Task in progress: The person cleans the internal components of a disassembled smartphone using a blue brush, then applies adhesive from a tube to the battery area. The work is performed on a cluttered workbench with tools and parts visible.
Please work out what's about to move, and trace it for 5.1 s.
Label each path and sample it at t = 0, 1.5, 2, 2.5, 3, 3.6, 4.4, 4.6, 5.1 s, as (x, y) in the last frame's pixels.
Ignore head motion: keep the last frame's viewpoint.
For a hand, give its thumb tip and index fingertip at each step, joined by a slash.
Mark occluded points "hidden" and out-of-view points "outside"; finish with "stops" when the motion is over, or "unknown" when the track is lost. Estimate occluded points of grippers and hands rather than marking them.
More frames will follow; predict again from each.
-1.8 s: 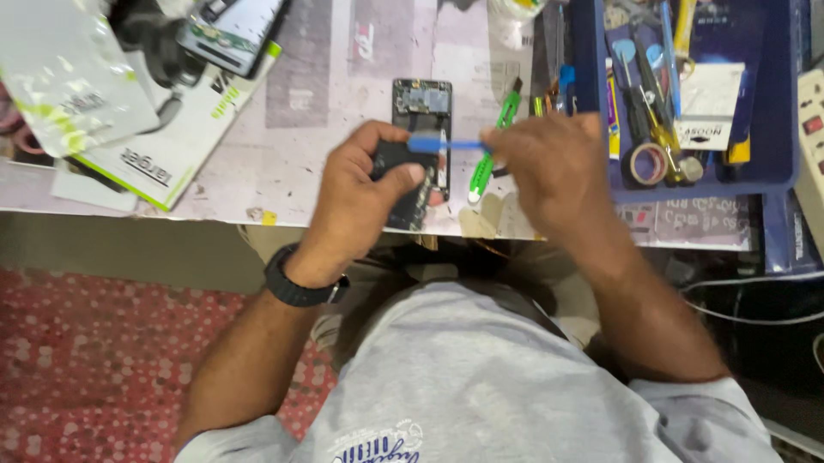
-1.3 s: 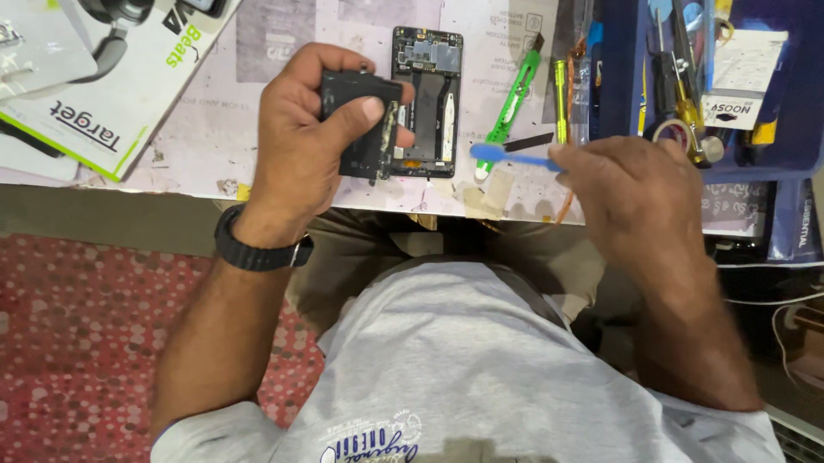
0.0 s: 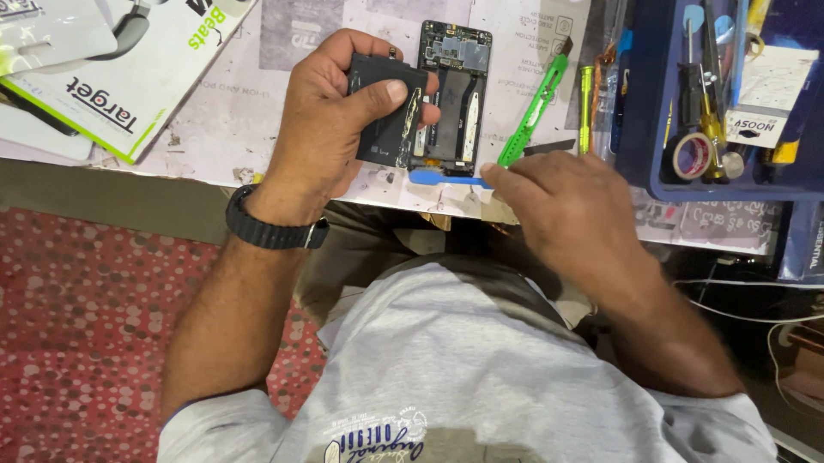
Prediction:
black phone battery: (386, 112) (375, 116) (353, 89) (334, 80) (334, 80) (334, 80) (328, 62) (330, 67) (458, 126)
blue plastic brush tool: (472, 180) (490, 154) (488, 162) (477, 190) (517, 183) (533, 125) (574, 36) (567, 59) (601, 82)
left hand: (403, 86)/(398, 62) (387, 89)/(384, 69) (359, 69)/(336, 27) (416, 128)/(410, 117) (412, 129)/(413, 135) (414, 128)/(421, 130) (345, 101)/(300, 41) (347, 97)/(299, 36) (419, 100)/(439, 74)
right hand: (514, 188)/(498, 172) (508, 166)/(502, 149) (517, 176)/(509, 160) (517, 193)/(500, 181) (552, 194)/(539, 184) (569, 128)/(566, 117) (591, 62)/(588, 58) (548, 86)/(568, 57) (474, 143)/(460, 54)

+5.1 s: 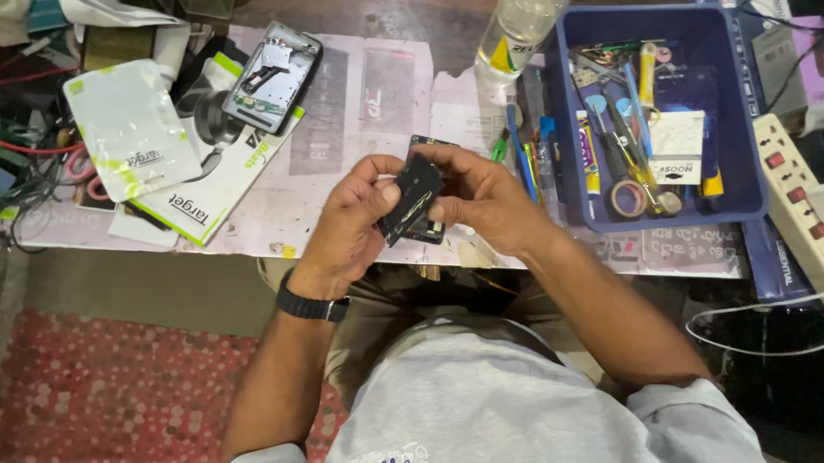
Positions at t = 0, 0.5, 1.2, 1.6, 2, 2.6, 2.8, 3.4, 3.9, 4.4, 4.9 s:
black phone battery: (411, 199) (377, 161) (390, 172) (385, 185) (385, 185) (385, 185) (385, 185) (385, 185) (385, 185) (346, 187) (352, 186)
yellow and purple adhesive tube: (588, 154) (588, 154) (630, 152) (628, 210) (599, 222) (600, 212) (600, 210) (617, 211) (729, 193) (629, 187) (647, 160)
small white tube cap: hidden hidden (621, 222) (536, 224) (508, 217) (501, 207) (505, 208) (525, 207) (526, 223) (528, 238) (528, 238)
left hand: (390, 189)/(405, 172) (362, 162)/(364, 146) (389, 175)/(376, 154) (553, 234)/(551, 207) (519, 222)/(518, 215) (514, 217)/(502, 222) (519, 206)/(508, 217) (535, 203)/(522, 202) (531, 231)/(550, 226) (353, 204)/(313, 163) (355, 205)/(333, 177)
right hand: (433, 211)/(417, 158) (537, 202)/(539, 180) (640, 174)/(640, 139) (608, 221)/(610, 202) (588, 230)/(592, 208) (583, 217)/(586, 182) (591, 213)/(593, 178) (608, 210)/(612, 179) (722, 197)/(717, 169) (621, 192)/(610, 160) (635, 162)/(634, 129)

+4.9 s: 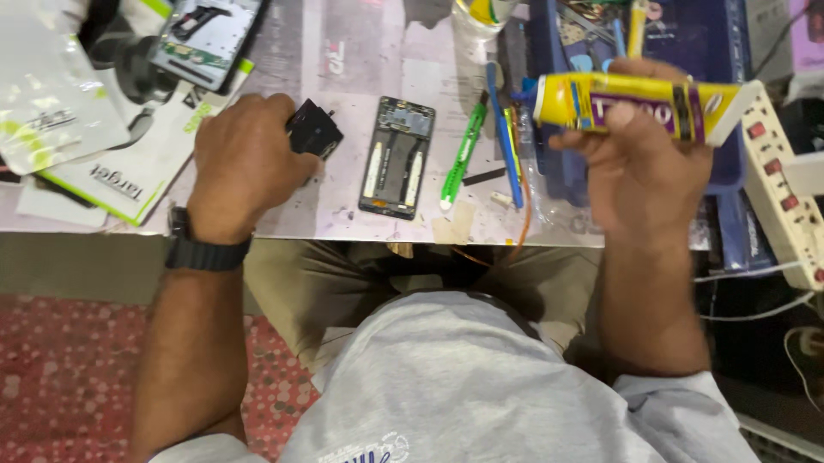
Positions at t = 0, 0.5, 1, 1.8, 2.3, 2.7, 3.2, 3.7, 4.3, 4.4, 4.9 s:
black phone battery: (309, 136) (379, 148) (376, 171) (388, 190) (394, 193) (410, 204) (416, 209) (415, 211) stops
yellow and purple adhesive tube: (635, 108) (532, 128) (540, 120) (521, 128) (569, 106) (544, 108) (542, 108) (530, 112) (489, 150) (480, 158) (485, 160)
left hand: (315, 159)/(288, 126) (382, 157)/(399, 125) (350, 136)/(414, 134) (362, 157)/(430, 141) (371, 161)/(432, 147) (380, 160)/(453, 158) (383, 158)/(458, 165) (376, 153)/(453, 165) (355, 150)/(452, 164) (352, 152)/(453, 167) (349, 154)/(453, 167)
right hand: (621, 110)/(623, 71) (536, 129)/(517, 100) (562, 93)/(527, 97) (520, 115)/(505, 107) (617, 67)/(553, 83) (632, 23)/(558, 87) (625, 22)/(556, 107) (610, 29)/(544, 107) (554, 88)/(492, 154) (534, 111)/(479, 163) (527, 124)/(477, 168)

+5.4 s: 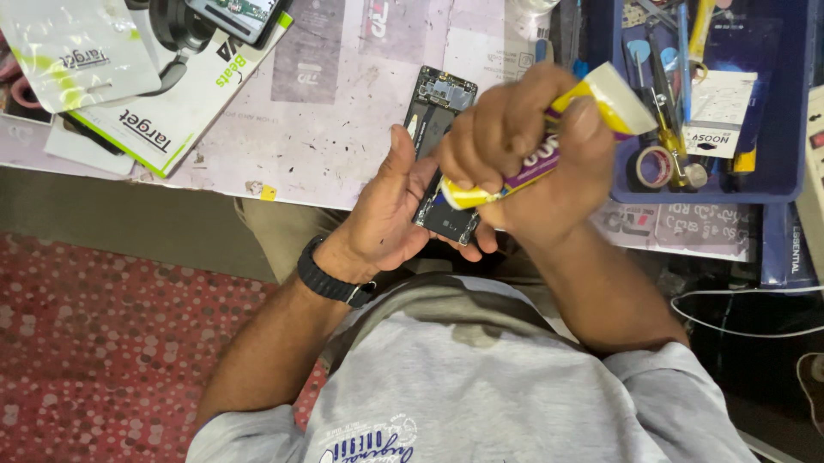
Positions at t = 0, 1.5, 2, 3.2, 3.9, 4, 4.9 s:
black phone battery: (451, 201) (450, 202) (454, 203) (438, 187) stops
yellow and purple adhesive tube: (541, 148) (540, 126) (558, 113) (585, 169) (559, 183) (572, 163) (581, 153)
left hand: (385, 131)/(497, 168) (382, 136)/(492, 173) (388, 142)/(494, 163) (366, 120)/(482, 141) (363, 120)/(474, 132) stops
right hand: (597, 106)/(528, 152) (597, 67)/(527, 129) (616, 51)/(542, 116) (657, 109)/(577, 161) (602, 153)/(536, 190) (613, 141)/(546, 175) (620, 129)/(554, 164)

